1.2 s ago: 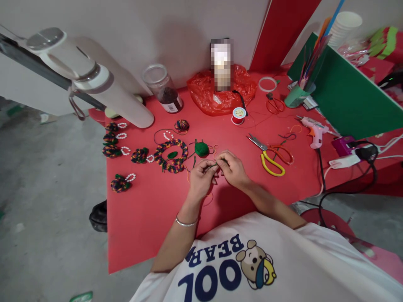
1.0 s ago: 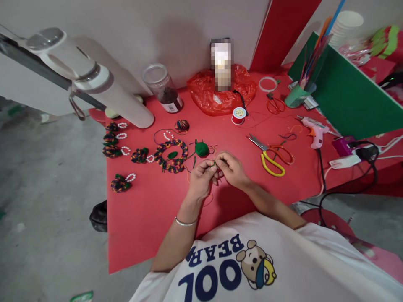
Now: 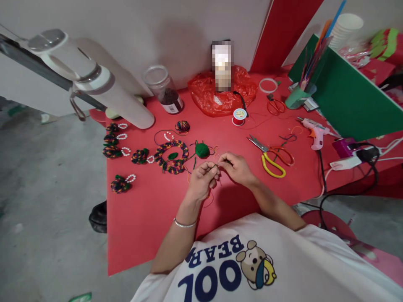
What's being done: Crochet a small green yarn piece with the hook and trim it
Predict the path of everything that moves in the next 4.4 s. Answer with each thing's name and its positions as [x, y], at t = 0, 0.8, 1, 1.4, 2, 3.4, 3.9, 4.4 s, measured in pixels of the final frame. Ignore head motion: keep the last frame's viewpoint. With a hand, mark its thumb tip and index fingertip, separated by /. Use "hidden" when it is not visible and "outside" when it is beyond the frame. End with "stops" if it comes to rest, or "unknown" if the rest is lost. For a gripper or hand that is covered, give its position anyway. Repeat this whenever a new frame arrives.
thin metal sewing needle: hidden hidden hidden hidden hidden [220, 163] [229, 153] [230, 155]
left hand: [220, 167]/[216, 171] [220, 166]/[216, 169] [220, 165]/[216, 169] [216, 165]/[212, 167] [217, 166]/[213, 170] [218, 166]/[217, 172] [217, 166]/[211, 157] [221, 168]/[220, 173]
right hand: [218, 161]/[219, 165] [217, 163]/[213, 166] [219, 163]/[215, 166] [232, 152]/[226, 145] [222, 157]/[218, 160] [231, 149]/[227, 150] [226, 154]/[221, 157] [224, 157]/[218, 161]

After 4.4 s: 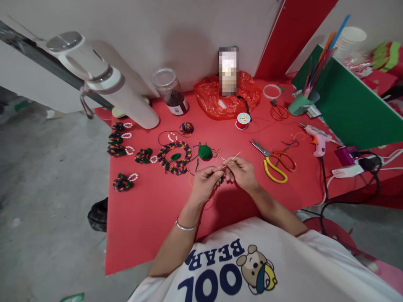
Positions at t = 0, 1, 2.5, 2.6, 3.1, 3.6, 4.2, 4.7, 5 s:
small green crocheted piece: [222, 179] [205, 162] [199, 157] stops
left hand: [224, 170]/[223, 175] [212, 166]/[211, 158] [195, 158]/[193, 154] [196, 158]/[192, 155] [196, 158]/[192, 155] [198, 159]/[193, 155] stops
right hand: [227, 160]/[221, 164] [217, 173]/[215, 168] [213, 171]/[210, 172] [213, 171]/[210, 173] [213, 171]/[211, 173] stops

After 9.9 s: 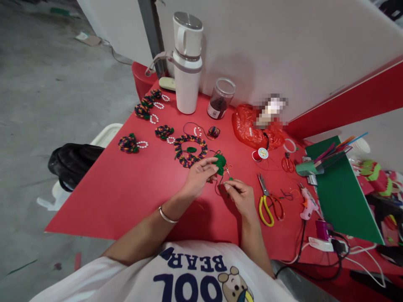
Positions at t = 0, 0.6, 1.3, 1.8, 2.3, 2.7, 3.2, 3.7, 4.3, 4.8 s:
small green crocheted piece: [220, 170] [221, 170] [220, 172] [221, 172] [222, 172] [222, 173] [223, 174] [224, 176] [224, 175] [229, 184]
left hand: [220, 168]/[217, 161] [220, 169]/[216, 159] [219, 169]/[216, 159] [221, 170]/[217, 158] [222, 172]/[220, 170] [222, 171]/[219, 170] [223, 172]/[219, 174] [226, 174]/[221, 177] [228, 174]/[220, 180] [233, 187]/[225, 184]
right hand: [225, 185]/[222, 186] [225, 184]/[221, 185] [225, 186]/[221, 186] [226, 185]/[222, 186] [226, 184]/[222, 185] [226, 184]/[222, 185] [226, 184]/[221, 185] [225, 183]/[222, 185] [224, 184]/[221, 187] [227, 172]/[225, 177]

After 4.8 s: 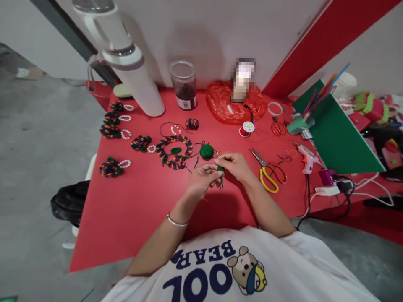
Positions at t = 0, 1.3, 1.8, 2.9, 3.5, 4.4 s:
small green crocheted piece: [221, 170] [227, 178] [230, 179] [220, 166] [217, 167] [213, 165]
thin metal sewing needle: [216, 159] hidden [237, 136] hidden hidden hidden
left hand: [225, 172]/[218, 171] [233, 181]/[226, 179] [235, 184]/[229, 182] [218, 164]/[215, 165] [218, 163]/[216, 165] [211, 164]/[209, 163]
right hand: [214, 160]/[216, 164] [230, 144]/[228, 146] [233, 139]/[231, 143] [224, 169]/[222, 162] [217, 170]/[221, 175] [213, 169]/[213, 164]

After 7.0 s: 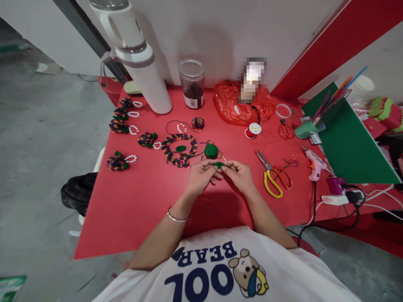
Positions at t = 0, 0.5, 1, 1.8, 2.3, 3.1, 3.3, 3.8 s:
small green crocheted piece: [219, 165] [216, 163] [213, 158] [221, 158] [232, 159] [233, 158] [220, 166] [219, 165]
left hand: [220, 167]/[219, 163] [219, 167]/[219, 161] [216, 159]/[213, 162] [221, 162]/[218, 168] [228, 170]/[225, 171] [230, 173]/[226, 168] [228, 169]/[225, 165] [222, 161]/[221, 167]
right hand: [221, 167]/[221, 168] [221, 167]/[221, 170] [221, 166]/[218, 167] [224, 164]/[222, 159] [233, 159]/[230, 161] [233, 158]/[229, 160] [228, 165]/[223, 165] [277, 183]/[277, 167]

